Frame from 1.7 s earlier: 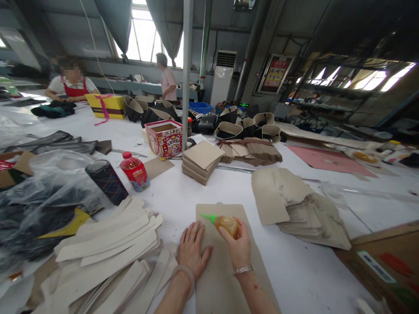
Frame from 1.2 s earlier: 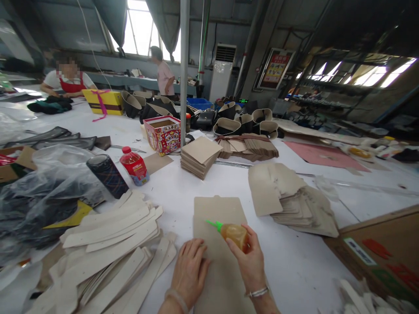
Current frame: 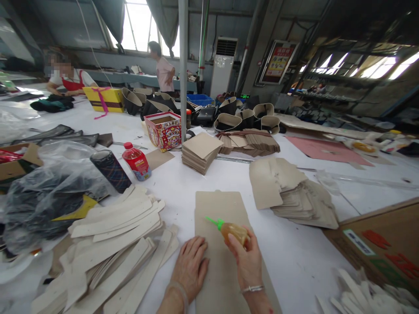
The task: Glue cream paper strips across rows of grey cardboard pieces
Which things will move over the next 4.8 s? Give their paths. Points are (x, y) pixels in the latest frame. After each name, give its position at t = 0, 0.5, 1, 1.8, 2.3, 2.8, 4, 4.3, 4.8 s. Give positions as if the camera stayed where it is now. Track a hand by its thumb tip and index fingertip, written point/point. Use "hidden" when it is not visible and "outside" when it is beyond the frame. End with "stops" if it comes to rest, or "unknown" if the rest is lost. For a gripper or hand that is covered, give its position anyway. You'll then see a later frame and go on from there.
amber glue bottle with green nozzle: (234, 233) (240, 263) (236, 270) (250, 291) outside hidden outside outside outside
left hand: (205, 261)/(209, 247) (202, 294)/(209, 280) (202, 297)/(210, 281) (200, 310)/(208, 299) outside outside outside outside outside
right hand: (231, 236)/(241, 227) (237, 271)/(248, 250) (233, 280)/(243, 255) (250, 302)/(260, 276) outside/(250, 294) unknown

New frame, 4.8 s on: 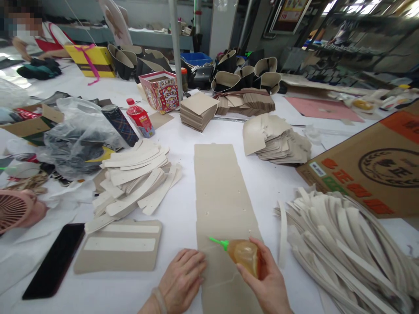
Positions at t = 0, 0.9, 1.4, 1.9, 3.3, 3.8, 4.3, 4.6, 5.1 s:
amber glue bottle with green nozzle: (244, 255) (236, 260) (258, 288) (251, 309) outside outside outside outside outside
left hand: (198, 280)/(209, 268) (199, 280)/(209, 270) (201, 313)/(212, 302) outside/(216, 313) outside outside outside/(216, 312) outside/(215, 310) outside/(214, 309)
right hand: (242, 264)/(251, 240) (234, 267)/(241, 245) (257, 301)/(265, 270) outside/(253, 288) outside outside outside outside outside

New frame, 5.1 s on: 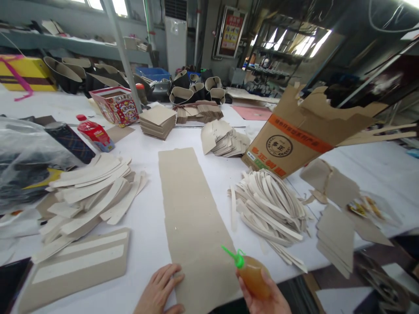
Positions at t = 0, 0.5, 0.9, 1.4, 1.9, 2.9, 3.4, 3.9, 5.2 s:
amber glue bottle with green nozzle: (253, 275) (269, 256) (264, 253) (266, 266) (261, 269) (253, 273) (230, 286) (233, 263) (205, 252)
left hand: (177, 311)/(183, 280) (180, 305)/(184, 274) (178, 301)/(175, 272) (175, 305)/(179, 278) (174, 307)/(178, 279) (175, 305)/(179, 280) (176, 305)/(179, 280) (174, 298)/(177, 272) (168, 274)/(174, 257)
right hand: (263, 272)/(252, 267) (278, 249)/(269, 243) (273, 252)/(264, 247) (274, 264)/(271, 258) (264, 274)/(270, 260) (253, 279)/(261, 264) (229, 296)/(236, 275) (240, 265)/(238, 256) (205, 254)/(213, 242)

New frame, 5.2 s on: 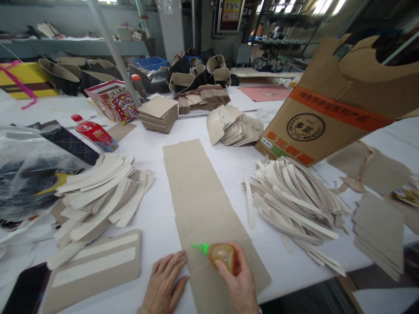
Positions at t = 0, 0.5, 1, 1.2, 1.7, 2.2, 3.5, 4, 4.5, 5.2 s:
amber glue bottle with green nozzle: (221, 256) (243, 221) (238, 213) (230, 216) (201, 226) (232, 195) (218, 187) (223, 174) (220, 176) (194, 181)
left hand: (183, 278)/(187, 260) (181, 260)/(180, 241) (178, 248)/(179, 231) (177, 247)/(179, 231) (178, 248)/(179, 231) (176, 231)/(176, 217) (172, 212)/(174, 204) (167, 194)/(172, 186) stops
right hand: (221, 260)/(229, 244) (244, 223)/(251, 215) (235, 214)/(245, 207) (228, 217)/(238, 210) (201, 228)/(209, 218) (231, 194)/(239, 191) (219, 186)/(224, 185) (221, 173)/(230, 172) (217, 175)/(226, 174) (195, 178)/(200, 178)

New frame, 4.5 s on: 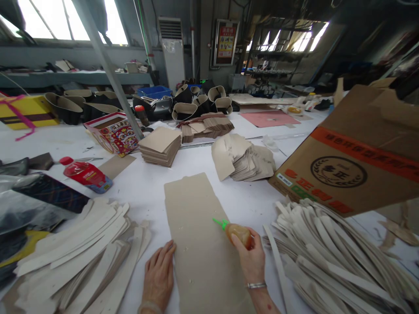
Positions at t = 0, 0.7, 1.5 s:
amber glue bottle with green nozzle: (238, 235) (206, 247) (225, 214)
right hand: (235, 235)/(245, 230) (209, 245)/(213, 239) (221, 213)/(230, 210)

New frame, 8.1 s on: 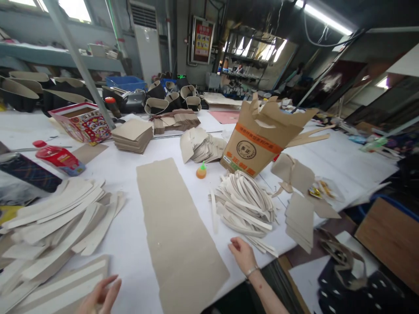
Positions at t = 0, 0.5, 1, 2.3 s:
small bunch of cream paper strips: hidden (250, 233) (247, 250) outside
right hand: (231, 245)/(231, 243) (241, 231)/(238, 232) (248, 255)/(244, 256) (230, 288)/(235, 291)

